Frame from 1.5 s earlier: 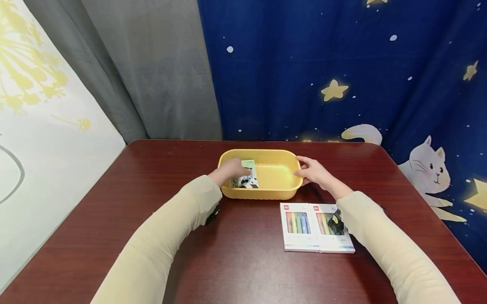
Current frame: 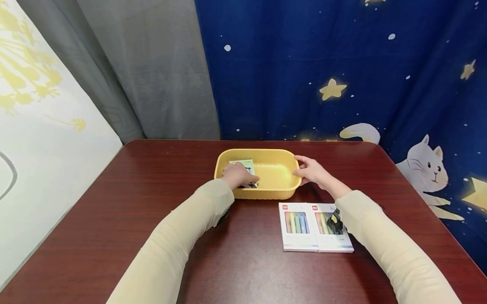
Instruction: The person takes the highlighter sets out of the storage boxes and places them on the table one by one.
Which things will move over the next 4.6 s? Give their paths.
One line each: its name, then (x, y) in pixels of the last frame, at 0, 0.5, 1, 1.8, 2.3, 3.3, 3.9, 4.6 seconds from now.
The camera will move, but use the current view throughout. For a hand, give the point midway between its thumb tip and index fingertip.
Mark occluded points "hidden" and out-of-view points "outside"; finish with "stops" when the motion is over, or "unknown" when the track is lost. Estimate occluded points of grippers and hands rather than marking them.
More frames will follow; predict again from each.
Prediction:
left hand: (244, 175) (243, 176) (243, 173) (243, 173) (243, 174) (245, 171) (235, 170) (236, 167)

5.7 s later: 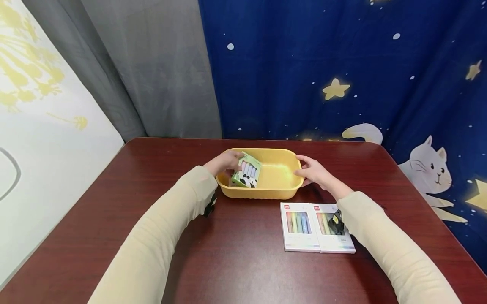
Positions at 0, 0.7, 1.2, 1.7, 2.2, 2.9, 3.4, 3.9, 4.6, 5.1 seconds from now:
green panda highlighter box: (247, 171) (248, 160) (248, 160) (247, 165) (247, 172) (253, 192) (254, 208) (257, 223) stops
left hand: (239, 162) (237, 151) (235, 152) (233, 156) (233, 164) (238, 182) (241, 197) (243, 212) (243, 218) (245, 217)

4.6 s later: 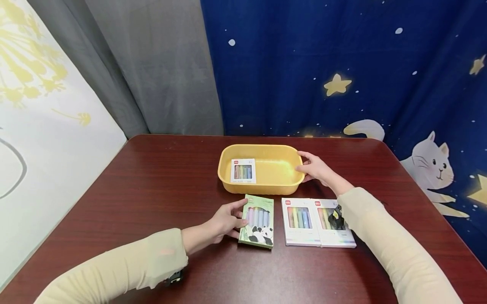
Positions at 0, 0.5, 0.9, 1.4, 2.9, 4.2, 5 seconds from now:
left hand: (245, 212) (247, 211) (249, 213) (248, 214) (242, 211) (242, 156) (241, 165)

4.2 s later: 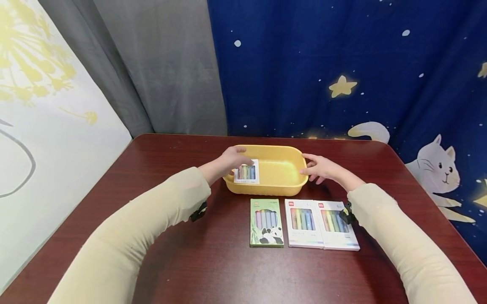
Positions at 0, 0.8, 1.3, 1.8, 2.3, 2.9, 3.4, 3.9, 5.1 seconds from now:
left hand: (246, 156) (245, 165) (249, 169) (250, 170) (247, 171) (246, 169) (248, 169) (246, 165) (242, 157)

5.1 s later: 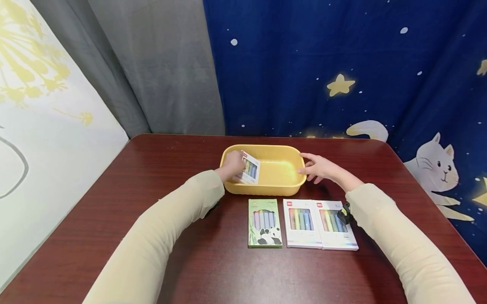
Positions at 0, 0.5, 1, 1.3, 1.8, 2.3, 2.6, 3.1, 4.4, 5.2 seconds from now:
white highlighter box: (247, 168) (248, 168) (247, 166) (249, 163) (254, 158) (255, 157) (252, 157) (246, 161) (233, 202) (230, 218)
left hand: (240, 157) (239, 158) (238, 155) (236, 151) (238, 147) (238, 147) (234, 147) (228, 150) (215, 191) (213, 205)

